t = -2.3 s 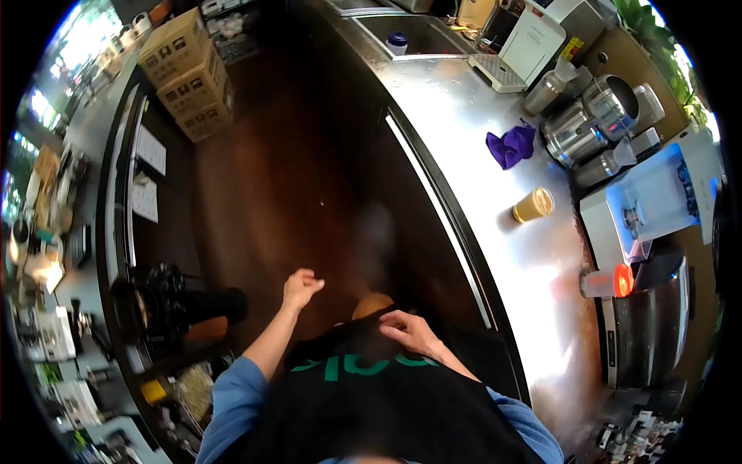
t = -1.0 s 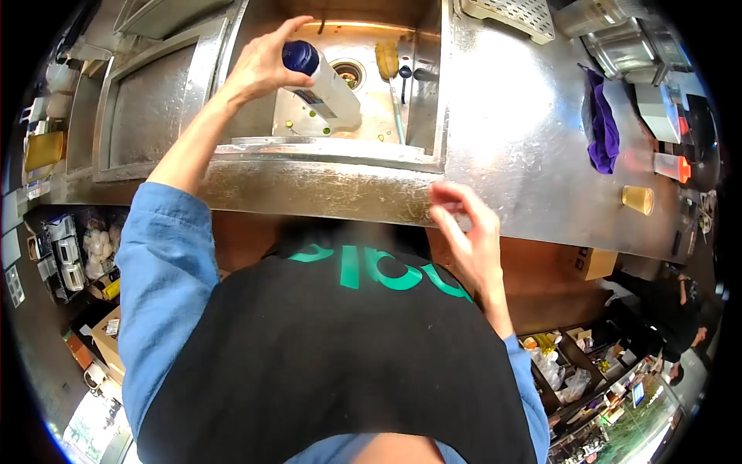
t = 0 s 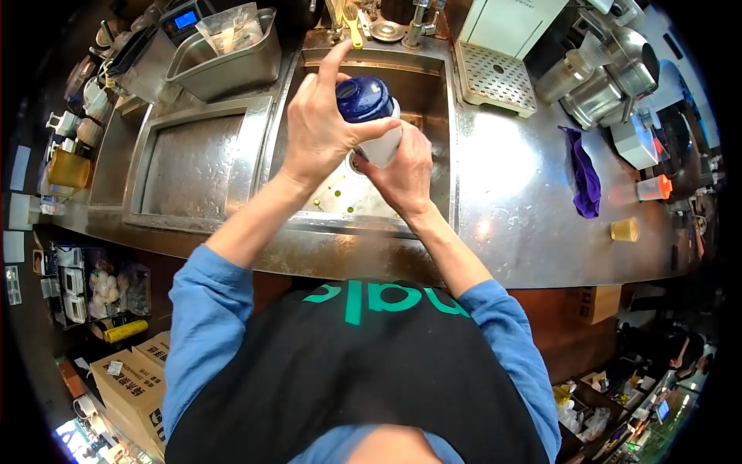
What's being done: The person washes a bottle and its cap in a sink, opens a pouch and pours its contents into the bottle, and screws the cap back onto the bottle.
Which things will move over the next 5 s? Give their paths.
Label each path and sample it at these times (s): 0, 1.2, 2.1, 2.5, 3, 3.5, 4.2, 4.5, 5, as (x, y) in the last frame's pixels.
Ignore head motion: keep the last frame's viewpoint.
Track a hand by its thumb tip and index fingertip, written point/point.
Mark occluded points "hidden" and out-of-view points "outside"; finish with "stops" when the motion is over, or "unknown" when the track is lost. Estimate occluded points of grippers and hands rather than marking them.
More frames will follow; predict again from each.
translucent plastic bottle: (378, 137) (381, 151) (383, 152) (377, 152) (376, 149) (410, 152) (406, 124) (407, 119) (387, 110)
dark blue screw cap: (363, 100) (373, 119) (368, 119) (374, 125) (358, 121) (352, 120) (323, 85) (352, 139) (384, 203)
left hand: (389, 122)/(351, 41) (349, 147)/(373, 44) (370, 145)/(390, 57) (377, 174)/(392, 73) (375, 135)/(347, 97) (391, 174)/(388, 59) (348, 91)/(305, 57) (353, 184)/(348, 131) (350, 176)/(334, 151)
right hand: (359, 159)/(387, 125) (371, 182)/(390, 144) (366, 179)/(392, 138) (366, 173)/(394, 134) (365, 174)/(390, 138) (363, 179)/(387, 137) (385, 160)/(414, 130) (391, 129)/(421, 107) (374, 105)/(399, 93)

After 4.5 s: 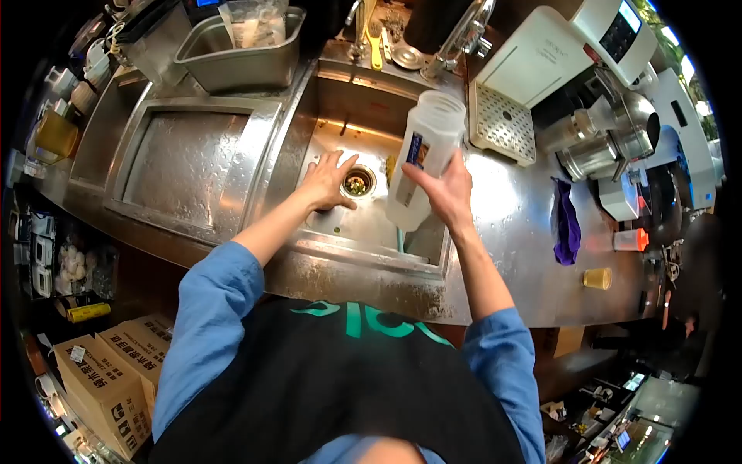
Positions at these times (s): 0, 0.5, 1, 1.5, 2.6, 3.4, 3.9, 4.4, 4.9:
translucent plastic bottle: (423, 160) (405, 147) (390, 149) (392, 160) (372, 196) (382, 195) (365, 168) (395, 124) (416, 132)
dark blue screw cap: (354, 160) (373, 227) stops
left hand: (351, 210)/(354, 155) (356, 207)/(342, 176) (352, 203)/(338, 184) (362, 214)/(346, 191) (347, 235)/(335, 202) (319, 195)/(358, 217) (366, 99)/(365, 105) (412, 131)/(393, 97) (432, 142)/(410, 112)
right hand: (406, 168)/(437, 150) (394, 141)/(416, 129) (393, 133)/(390, 128) (384, 161)/(398, 138) (387, 162)/(376, 168) (412, 154)/(382, 153) (396, 170)/(392, 175) (454, 64)/(453, 61) (412, 130)/(421, 122)

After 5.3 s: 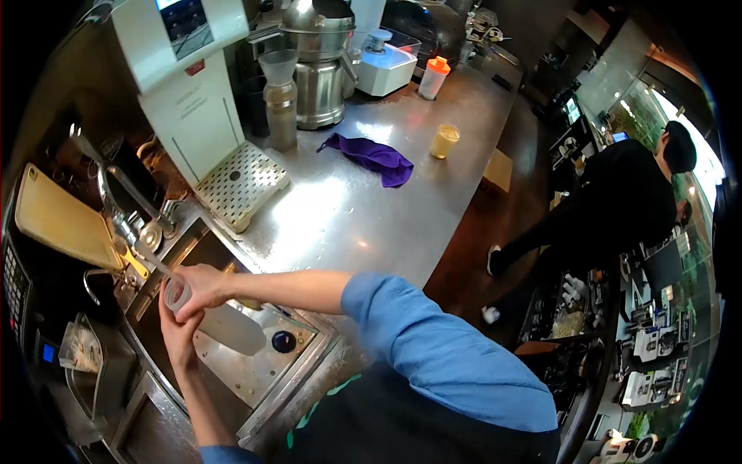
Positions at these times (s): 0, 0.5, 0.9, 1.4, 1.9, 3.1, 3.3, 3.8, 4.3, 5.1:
translucent plastic bottle: (217, 321) (190, 306) (206, 314) (214, 315) (227, 317) (223, 319) (224, 320) (203, 363) (226, 371) (302, 251)
dark blue screw cap: (283, 341) (283, 341) (283, 341) (283, 341) (283, 341) (283, 341) (283, 341) (283, 341) (266, 332) (234, 312)
left hand: (199, 310)/(169, 280) (196, 288)/(164, 270) (209, 296)/(179, 281) (188, 293)/(166, 274) (215, 302)/(195, 285) (208, 324)/(217, 311) (209, 329)/(220, 316) (247, 364)/(149, 353) (278, 383)/(153, 352) (220, 308)/(232, 302)
right hand: (184, 318)/(178, 281) (171, 301)/(165, 268) (187, 308)/(183, 280) (173, 307)/(172, 271) (200, 315)/(199, 281) (246, 331)/(225, 305) (248, 336)/(227, 309) (268, 359)/(223, 301) (254, 327)/(218, 287) (312, 266)/(308, 230)

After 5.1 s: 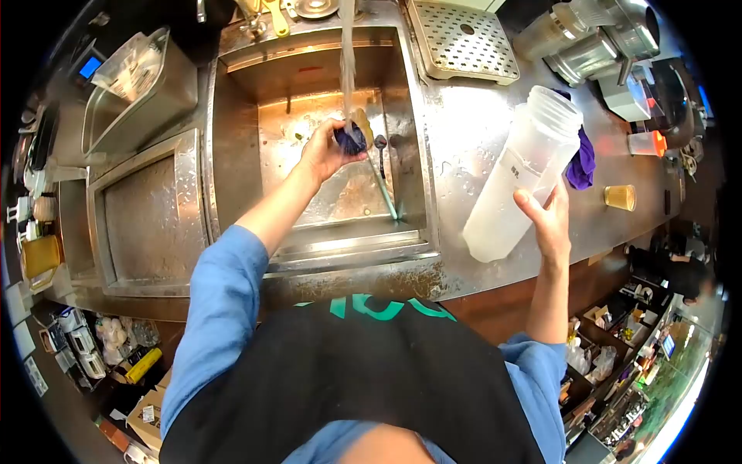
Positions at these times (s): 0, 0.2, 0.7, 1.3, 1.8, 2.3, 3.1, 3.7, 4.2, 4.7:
translucent plastic bottle: (524, 174) (550, 165) stops
dark blue screw cap: (349, 138) (350, 134) (352, 128) (353, 125) (270, 194) (272, 189) (321, 162) (279, 159) (367, 226) (281, 184)
small blue stopper with strap: (380, 142) (380, 142) (380, 142) (380, 142) (383, 132) (348, 127) (312, 116) (259, 104) (410, 174) (386, 210)
left hand: (341, 123)/(356, 127) (331, 117)/(359, 119) (348, 118)/(351, 114) (346, 103)/(352, 110) (249, 181)/(272, 179) (252, 173)/(272, 176) (304, 144)/(323, 148) (302, 184)/(275, 119) (376, 271)/(378, 189) (291, 198)/(291, 146)
right hand: (513, 193)/(527, 155) (518, 198)/(543, 154) (529, 171)/(555, 144) (384, 216)/(377, 206) (378, 145)/(379, 148) (333, 152)/(336, 159) (413, 34)/(410, 38) (375, 2)/outside (389, 154)/(356, 163) (349, 175)/(358, 159)

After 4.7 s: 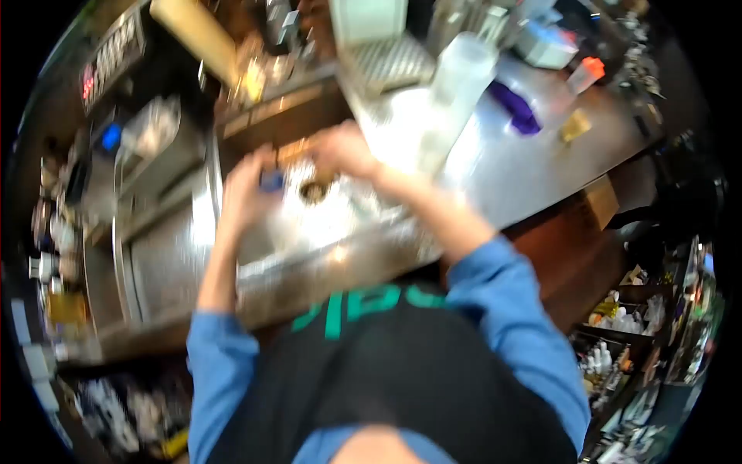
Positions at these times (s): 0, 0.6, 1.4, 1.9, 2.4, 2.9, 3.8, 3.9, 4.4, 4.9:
dark blue screw cap: (270, 179) (305, 172) (295, 205) (313, 192) (338, 161) (368, 151) (353, 160) (374, 180) (377, 198) (464, 202)
small blue stopper with strap: (319, 138) (309, 161) (313, 178) (314, 178) (341, 147) (398, 143) (396, 168) (395, 170) (394, 183) (437, 194)
left hand: (280, 190)/(272, 148) (333, 185)/(288, 113) (322, 235)/(284, 136) (336, 207)/(313, 139) (366, 187)/(338, 111) (391, 175)/(353, 105) (353, 169)/(345, 109) (366, 185)/(364, 114) (319, 167)/(374, 164) (417, 173)/(450, 209)
right hand: (316, 163)/(320, 152) (315, 167)/(308, 134) (322, 241)/(289, 160) (333, 238)/(316, 156) (363, 165)/(350, 117) (443, 194)/(446, 153) (393, 207)/(396, 127) (397, 212)/(406, 136) (419, 228)/(404, 168) (484, 193)/(469, 190)

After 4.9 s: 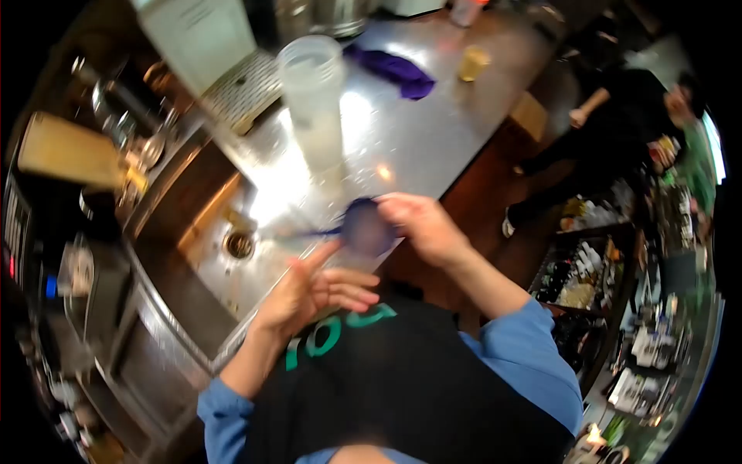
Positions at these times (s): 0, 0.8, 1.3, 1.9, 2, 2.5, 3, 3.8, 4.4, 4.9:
dark blue screw cap: (368, 226) (443, 137) (438, 153) (475, 146) (490, 148) (490, 156) (505, 177) (425, 178) (304, 233) (299, 244)
small blue stopper with strap: (336, 230) (450, 127) (452, 139) (570, 189) (570, 190) (579, 198) (554, 210) (450, 184) (329, 221) (303, 219)
left hand: (290, 252)/(355, 243) (342, 232)/(334, 206) (426, 122)/(446, 138) (468, 110)/(485, 141) (485, 114)/(503, 142) (485, 122)/(503, 147) (522, 192)/(508, 143) (432, 200)/(423, 134) (321, 247)/(311, 203) (290, 268)/(272, 235)
right hand: (384, 210)/(370, 208) (445, 154)/(465, 135) (510, 170)/(517, 154) (582, 187)/(574, 185) (580, 193)/(574, 189) (594, 209)/(585, 202) (546, 205)/(561, 201) (452, 184)/(458, 162) (314, 255)/(310, 225) (292, 259)/(295, 237)

